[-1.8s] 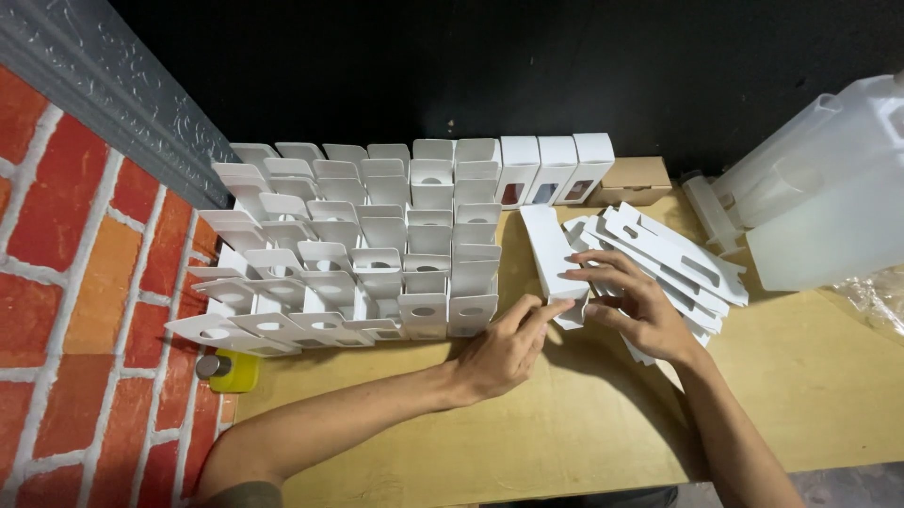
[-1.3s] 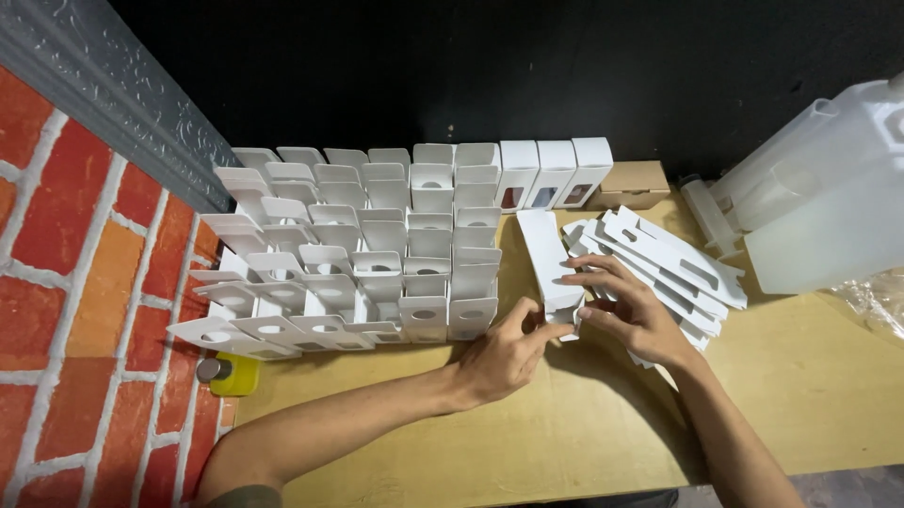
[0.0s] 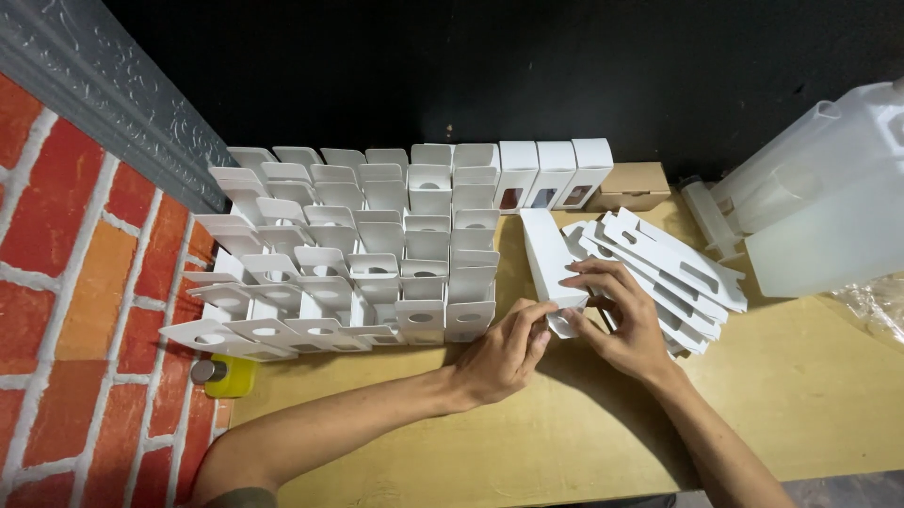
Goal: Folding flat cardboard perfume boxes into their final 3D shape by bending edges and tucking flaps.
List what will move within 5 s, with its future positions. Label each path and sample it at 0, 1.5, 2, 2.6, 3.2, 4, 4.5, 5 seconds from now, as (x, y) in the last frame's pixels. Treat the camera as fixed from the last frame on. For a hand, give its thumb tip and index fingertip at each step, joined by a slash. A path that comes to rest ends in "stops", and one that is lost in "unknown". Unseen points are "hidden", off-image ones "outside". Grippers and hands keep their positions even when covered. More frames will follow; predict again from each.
white cardboard perfume box: (554, 264) (538, 263) (538, 262) (540, 262) (541, 263) (542, 264) (547, 262) (574, 272)
left hand: (546, 335)/(557, 307) (550, 339)/(555, 300) (552, 337)/(556, 302) (554, 344)/(562, 303) (552, 345)/(561, 309) (550, 345)/(561, 296) (548, 347)/(562, 295) (551, 364)/(580, 324)
right hand: (570, 310)/(566, 280) (556, 332)/(556, 294) (557, 331)/(557, 291) (556, 325)/(559, 292) (556, 316)/(563, 293) (565, 321)/(561, 289) (564, 314)/(566, 293) (570, 297)/(602, 244)

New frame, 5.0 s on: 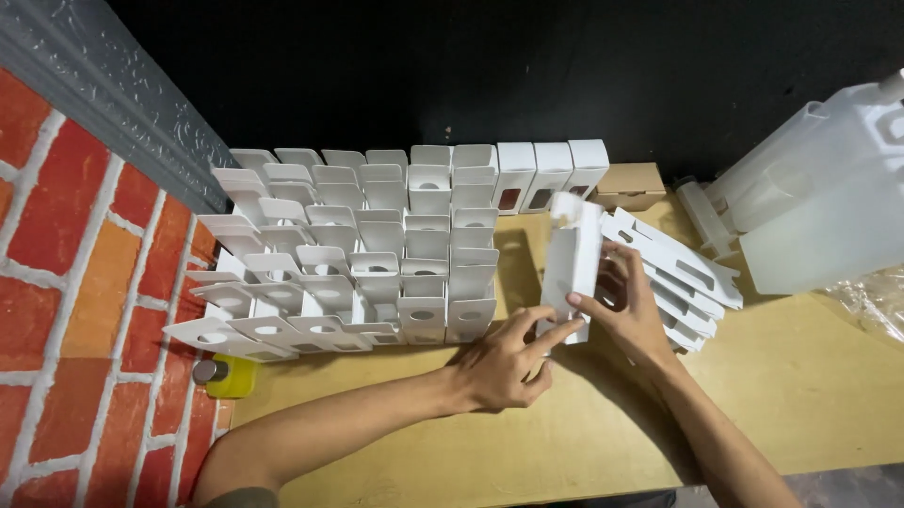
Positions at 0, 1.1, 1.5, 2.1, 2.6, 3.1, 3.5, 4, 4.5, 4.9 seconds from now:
white cardboard perfume box: (572, 271) (584, 281) (570, 272) (555, 269) (542, 279) (552, 278) stops
left hand: (550, 361)/(578, 321) (545, 364)/(578, 339) (544, 344)/(569, 313) (556, 352)/(562, 303) (559, 358)/(553, 318) (546, 361)/(552, 321) (547, 366)/(556, 318) (547, 347)/(556, 312) (546, 347)/(550, 318) (549, 356)/(559, 302)
right hand: (569, 295)/(599, 244) (578, 308)/(587, 280) (584, 297)/(591, 243) (564, 335)/(554, 272) (552, 353)/(539, 289) (555, 354)/(544, 288) (557, 345)/(547, 286) (560, 343)/(545, 286) (561, 346)/(542, 287) (561, 367)/(549, 281)

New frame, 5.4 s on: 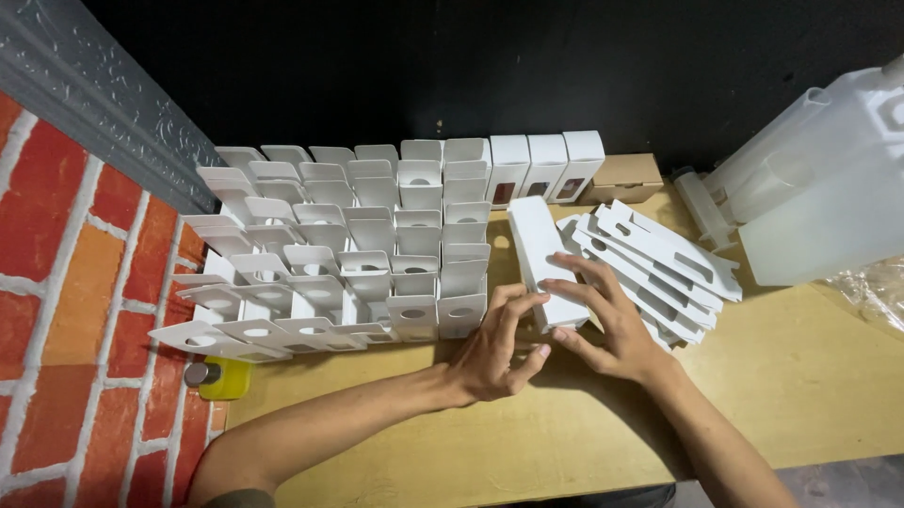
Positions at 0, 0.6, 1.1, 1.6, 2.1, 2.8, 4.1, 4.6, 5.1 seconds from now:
white cardboard perfume box: (547, 262) (540, 260) (539, 253) (538, 258) (536, 256) (536, 259) (537, 267) (547, 268) (570, 274)
left hand: (543, 352)/(550, 299) (543, 354)/(552, 290) (541, 350)/(553, 284) (543, 347)/(551, 288) (542, 352)/(551, 291) (542, 355)/(549, 285) (546, 343)/(547, 281) (554, 340)/(557, 302) (552, 342)/(558, 308)
right hand: (549, 331)/(540, 283) (569, 310)/(569, 247) (585, 317)/(564, 252) (575, 322)/(564, 257) (564, 320)/(565, 261) (563, 317)/(563, 258) (599, 300)/(553, 267) (592, 294)/(554, 272) (588, 301)/(551, 318)

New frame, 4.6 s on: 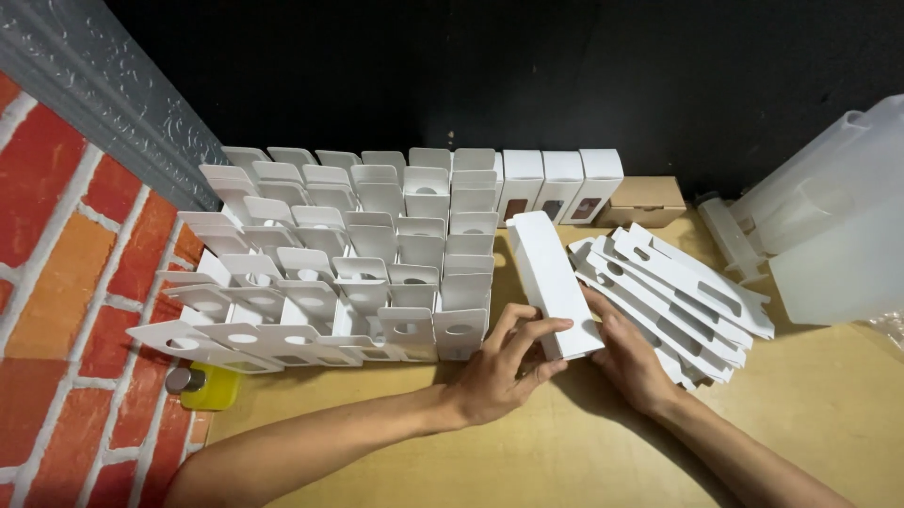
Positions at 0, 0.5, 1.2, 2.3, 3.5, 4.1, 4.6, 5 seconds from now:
white cardboard perfume box: (555, 285) (581, 292) (578, 289) (581, 292) (617, 315) (588, 315) (590, 318) (606, 351)
left hand: (560, 365)/(564, 323) (558, 367)/(566, 329) (552, 362)/(563, 318) (558, 370)/(565, 313) (572, 391)/(559, 332) (567, 390)/(540, 361) (563, 387)/(546, 361) (558, 379)/(553, 307)
right hand: (604, 316)/(563, 291) (599, 323)/(558, 340) (593, 317)/(545, 322) (593, 322)/(555, 330) (601, 369)/(561, 311) (586, 356)/(557, 331) (588, 361)/(554, 333) (578, 369)/(599, 308)

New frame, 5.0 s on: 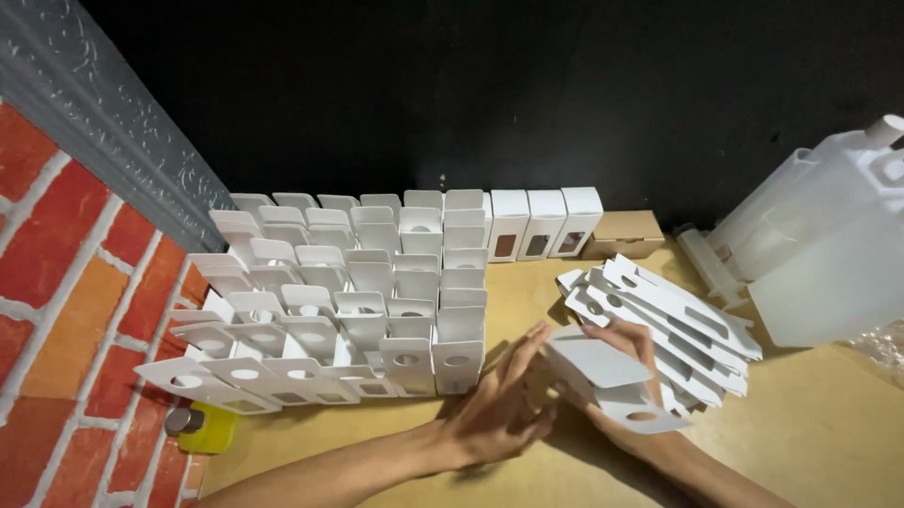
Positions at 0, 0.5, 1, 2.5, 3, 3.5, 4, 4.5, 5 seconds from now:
white cardboard perfume box: (600, 375) (588, 381) (583, 383) (577, 386) (572, 398) (565, 411) (566, 411) (580, 406) (572, 358)
left hand: (556, 402)/(547, 333) (560, 398)/(556, 326) (549, 394)/(557, 328) (542, 428)/(553, 344) (537, 430)/(547, 353) (533, 418)/(548, 356) (537, 413)/(559, 353) (561, 431)/(573, 345) (558, 403)/(548, 320)
right hand: (574, 393)/(591, 334) (569, 374)/(582, 331) (567, 378)/(579, 335) (567, 370)/(565, 335) (566, 373)/(566, 340) (548, 397)/(554, 361) (538, 425)/(562, 354) (567, 417)/(566, 352) (562, 391)/(560, 312)

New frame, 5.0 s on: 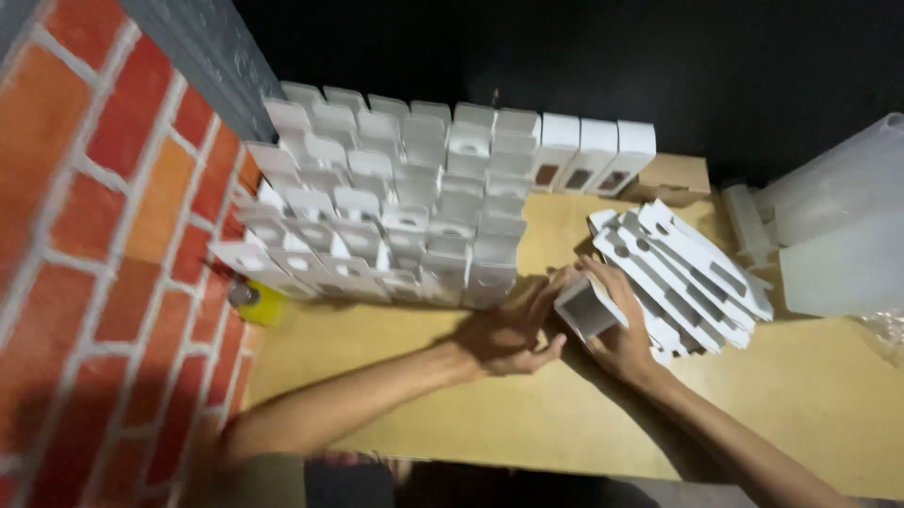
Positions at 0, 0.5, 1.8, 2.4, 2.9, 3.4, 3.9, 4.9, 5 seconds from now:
white cardboard perfume box: (588, 306) (596, 273) (595, 294) (586, 303) (586, 309) (576, 315) (575, 314) (592, 225) (568, 190)
left hand: (566, 343)/(574, 270) (547, 346)/(562, 275) (548, 345)/(566, 282) (549, 348)/(568, 274) (548, 346)/(564, 273) (545, 350)/(560, 272) (549, 346)/(564, 267) (548, 346)/(553, 337) (553, 367)/(558, 362)
right hand: (572, 334)/(586, 261) (560, 270)/(604, 232) (567, 285)/(603, 257) (558, 293)/(573, 251) (568, 291)/(578, 270) (559, 293)/(561, 270) (560, 293)/(567, 273) (566, 259)/(604, 210) (545, 235)/(591, 191)

